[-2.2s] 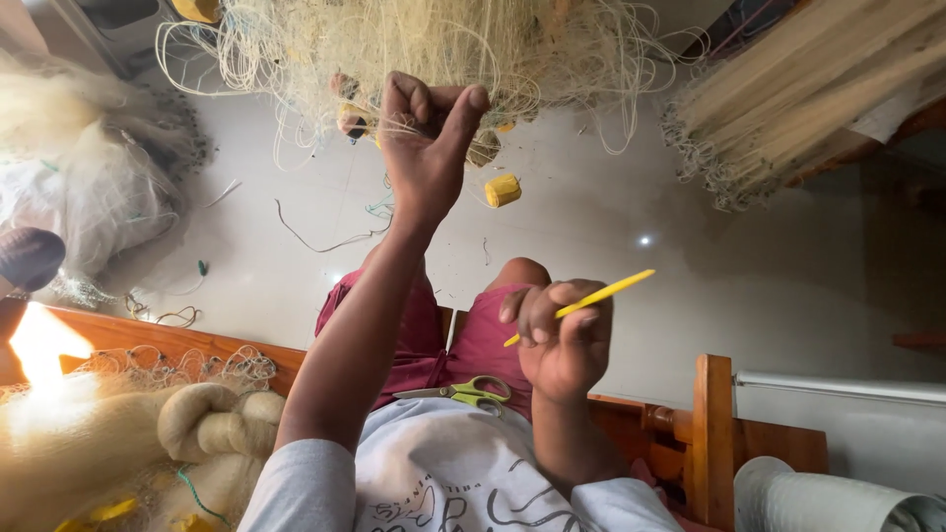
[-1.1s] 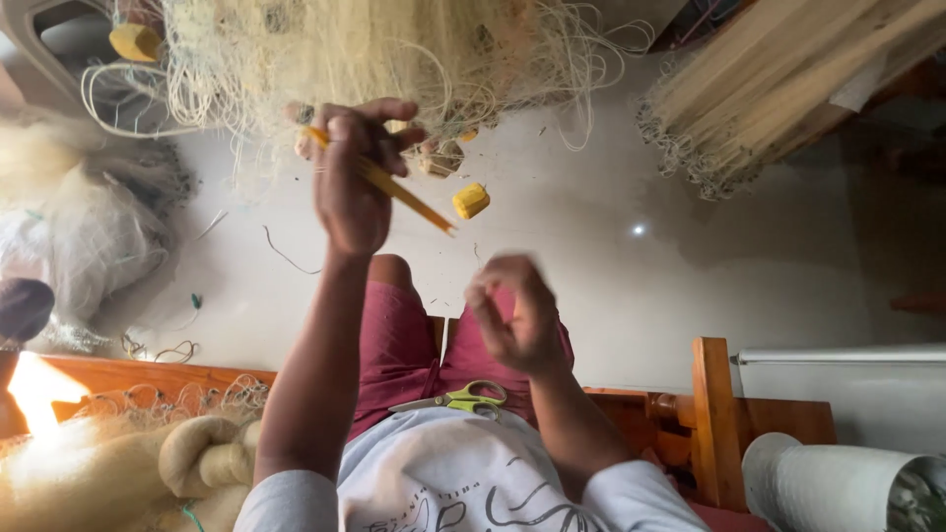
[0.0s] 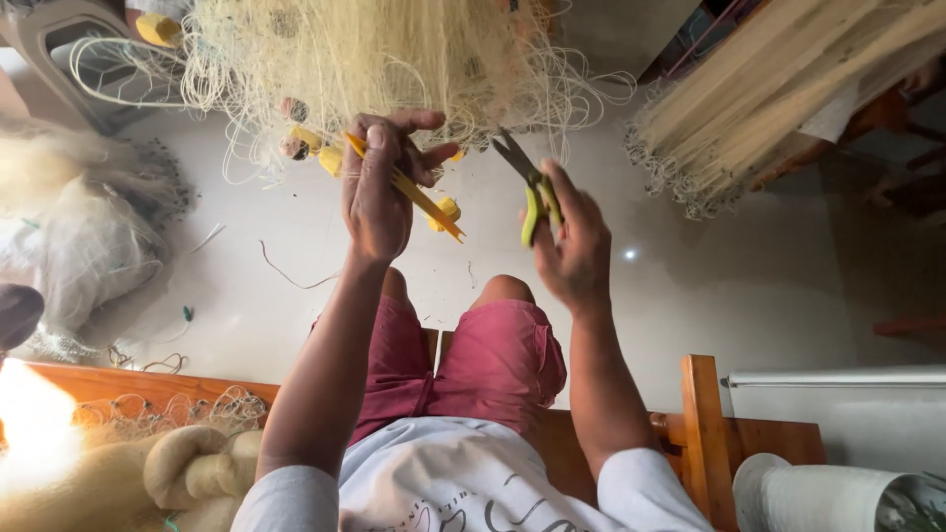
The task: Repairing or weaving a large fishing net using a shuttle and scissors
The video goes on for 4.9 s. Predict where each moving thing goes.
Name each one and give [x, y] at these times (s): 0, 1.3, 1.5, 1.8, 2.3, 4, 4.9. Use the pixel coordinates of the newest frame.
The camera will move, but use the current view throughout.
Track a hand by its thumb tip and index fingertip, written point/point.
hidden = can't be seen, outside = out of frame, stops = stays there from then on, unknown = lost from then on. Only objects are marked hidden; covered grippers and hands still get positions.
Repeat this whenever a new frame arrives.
yellow netting shuttle: [405, 186] [391, 196] [384, 195] [382, 193] [335, 184] [675, 218] [605, 274]
green-handled scissors: [534, 182] [499, 171] [476, 159] [483, 160] [458, 423] [480, 398] [480, 398]
cream fishing net with floats: [377, 62] [363, 71] [365, 68] [380, 70] [396, 75] [368, 82] [397, 83]
left hand: [371, 127]/[392, 141] [362, 140]/[384, 150] [359, 140]/[385, 148] [355, 133]/[381, 146] [269, 109]/[301, 121] [73, 233]/[66, 263] [477, 252]/[531, 236]
right hand: [519, 212]/[544, 163] [494, 198]/[512, 147] [484, 187]/[494, 139] [497, 187]/[499, 143] [491, 424]/[479, 411] [643, 188]/[626, 160] [558, 261]/[598, 205]

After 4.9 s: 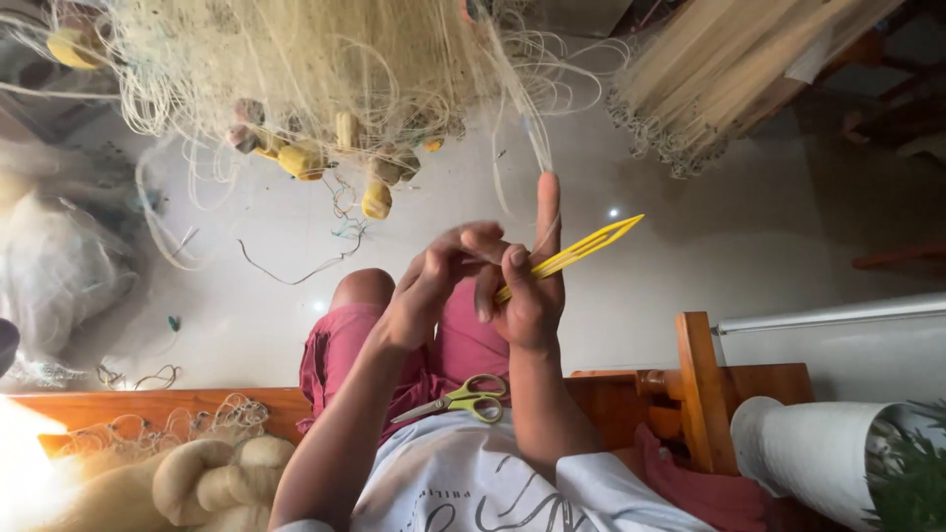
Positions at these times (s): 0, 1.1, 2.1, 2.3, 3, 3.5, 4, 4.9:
yellow netting shuttle: [569, 257] [631, 235] [617, 43] [641, 44] [805, 36] [731, 90] [539, 131] [709, 191]
cream fishing net with floats: [318, 77] [362, 68] [289, 55] [283, 55] [300, 56] [329, 50] [308, 44] [322, 74]
left hand: [431, 251]/[490, 225] [442, 251]/[439, 197] [235, 404]/[211, 302] [141, 345]/[137, 264] outside [196, 275]/[228, 228] [296, 305]/[313, 275] [275, 276]/[284, 256]
right hand: [518, 251]/[557, 184] [596, 220]/[630, 183] [615, 38]/outside [599, 13]/outside [740, 21]/[715, 37] [684, 75]/[677, 87] [548, 129]/[474, 47] [685, 159]/[661, 143]

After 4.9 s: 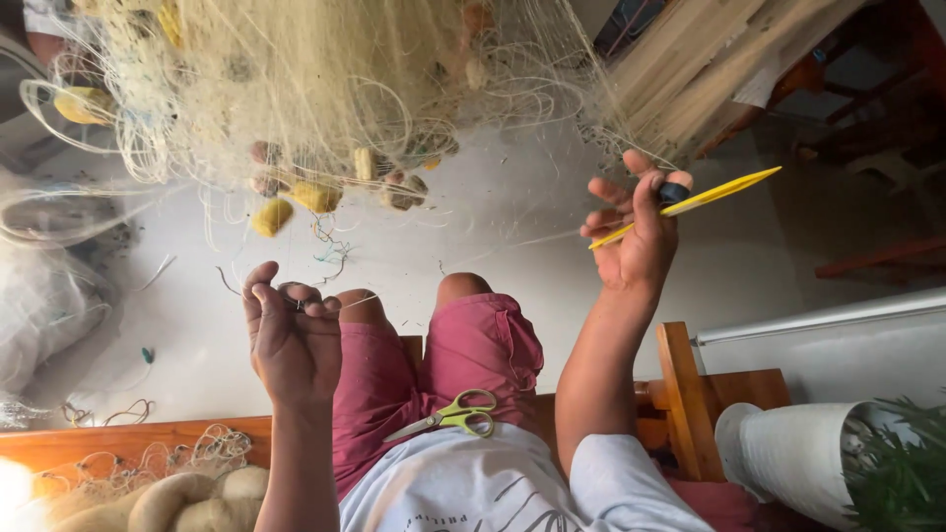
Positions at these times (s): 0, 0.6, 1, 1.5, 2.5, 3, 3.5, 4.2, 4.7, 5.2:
yellow netting shuttle: [686, 205] [691, 241] [692, 238] [702, 234] [680, 240] [678, 234] [669, 232] [489, 347] [451, 422] [518, 319]
green-handled scissors: [445, 417] [445, 417] [445, 417] [445, 417] [445, 417] [445, 417] [445, 417] [445, 417] [438, 426] [495, 304]
cream fishing net with floats: [303, 89] [338, 73] [384, 63] [392, 63] [336, 83] [334, 73] [335, 71] [316, 81] [283, 112] [261, 117]
left hand: [254, 292]/[263, 272] [340, 237]/[352, 219] [463, 237]/[516, 219] [423, 126]/[441, 100] [389, 186]/[402, 177] [410, 198]/[431, 189] [362, 169]/[391, 173] [435, 183]/[417, 192] [406, 207]/[387, 211] [378, 210]/[361, 222]
right hand: [663, 175]/[639, 158] [661, 218]/[642, 193] [656, 213]/[638, 185] [677, 204]/[661, 181] [668, 208]/[655, 196] [667, 202]/[654, 191] [658, 199]/[646, 190] [478, 366]/[479, 360] [477, 431]/[451, 400] [495, 317]/[500, 272]

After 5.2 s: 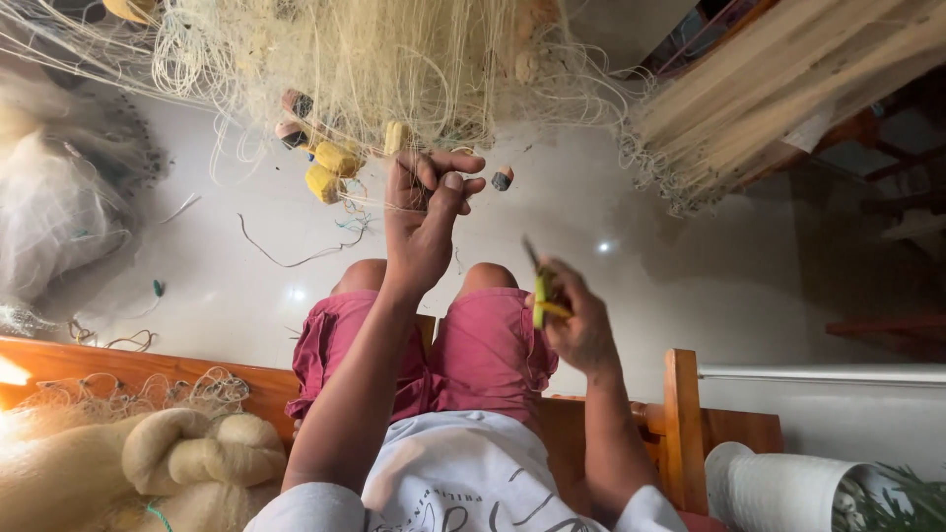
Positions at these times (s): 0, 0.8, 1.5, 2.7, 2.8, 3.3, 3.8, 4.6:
yellow netting shuttle: [553, 309] [560, 244] [583, 246] [556, 231] [555, 230] [540, 297] [471, 416] [638, 106]
green-handled scissors: [541, 287] [540, 197] [558, 204] [537, 188] [538, 187] [519, 282] [461, 407] [472, 410]
cream fishing net with floats: [362, 66] [389, 68] [398, 71] [389, 70] [388, 71] [401, 80] [389, 71] [360, 48]
left hand: [452, 174]/[432, 184] [457, 174]/[440, 183] [444, 170]/[429, 185] [464, 165]/[442, 180] [466, 165]/[441, 179] [426, 154]/[409, 166] [403, 146]/[370, 157] [474, 157]/[426, 153]
right hand: [530, 304]/[543, 260] [538, 223]/[558, 179] [547, 224]/[567, 181] [535, 209]/[550, 164] [537, 208]/[551, 163] [526, 296]/[518, 262] [496, 428]/[482, 417] [664, 104]/[635, 99]

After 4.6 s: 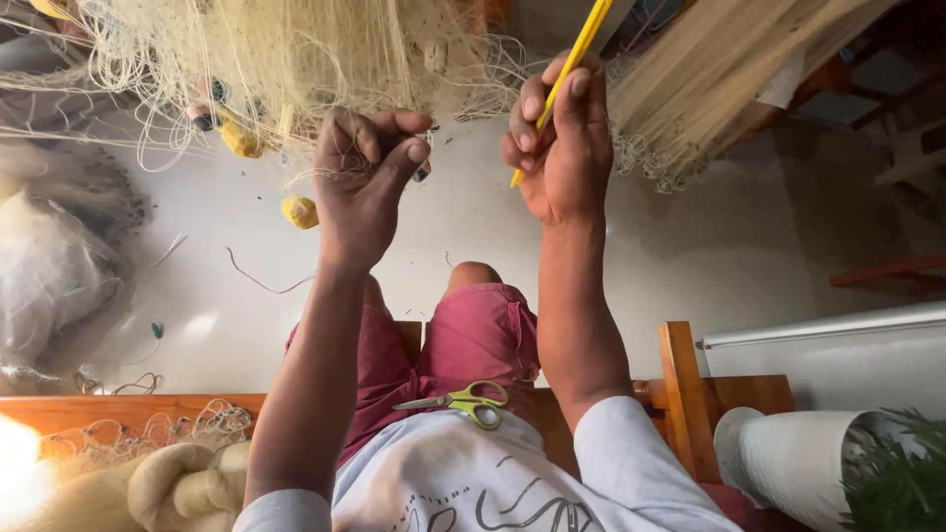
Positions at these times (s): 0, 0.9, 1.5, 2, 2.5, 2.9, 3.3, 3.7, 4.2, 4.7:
yellow netting shuttle: [562, 84] [512, 63] [567, 87] [640, 88] [682, 73] [681, 80] [464, 136] [488, 82] [453, 99] [459, 106]
cream fishing net with floats: [288, 62] [316, 78] [354, 83] [348, 79] [309, 86] [303, 91] [306, 91] [307, 92] [311, 89] [297, 95]
left hand: [415, 152]/[368, 154] [506, 168]/[462, 186] [441, 163]/[391, 169] [437, 157]/[390, 157] [432, 165]/[384, 161] [424, 167]/[377, 166] [425, 165]/[381, 167] [376, 159]/[369, 149] [395, 153]/[377, 166] [403, 164]/[375, 173]
right hand: [583, 78]/[559, 78] [519, 55]/[502, 51] [578, 74]/[561, 63] [685, 77]/[671, 34] [754, 67]/[722, 18] [733, 66]/[690, 40] [435, 163]/[437, 148] [442, 121]/[442, 124] [419, 135]/[417, 135] [421, 146]/[418, 145]

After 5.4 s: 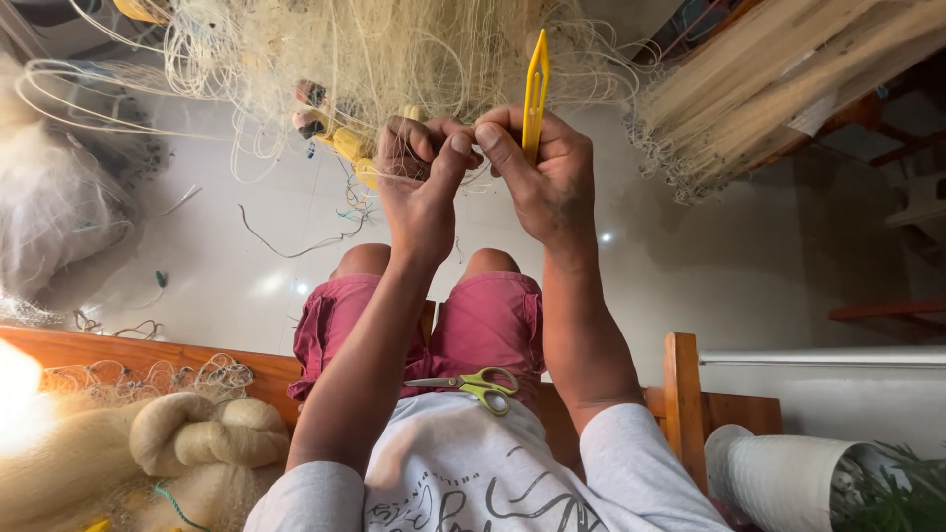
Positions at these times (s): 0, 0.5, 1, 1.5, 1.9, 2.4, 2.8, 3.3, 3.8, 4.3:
yellow netting shuttle: [535, 100] [520, 75] [471, 100] [439, 311] [513, 171] [521, 112] [597, 192] [503, 172] [528, 212] [450, 137]
cream fishing net with floats: [370, 66] [383, 54] [375, 25] [376, 30] [370, 29] [368, 32] [377, 39] [389, 44] [361, 39] [351, 33]
left hand: [459, 137]/[428, 151] [437, 134]/[396, 141] [449, 123]/[406, 127] [487, 126]/[447, 134] [477, 124]/[434, 136] [478, 130]/[438, 141] [463, 124]/[422, 137] [469, 130]/[428, 142] [391, 142]/[362, 135] [351, 128]/[338, 125]
right hand: [479, 128]/[475, 132] [532, 112]/[514, 83] [486, 101]/[489, 33] [453, 291]/[437, 305] [517, 197]/[515, 178] [533, 140]/[546, 83] [577, 213]/[575, 189] [483, 176]/[477, 207] [535, 221]/[504, 203] [468, 134]/[457, 123]

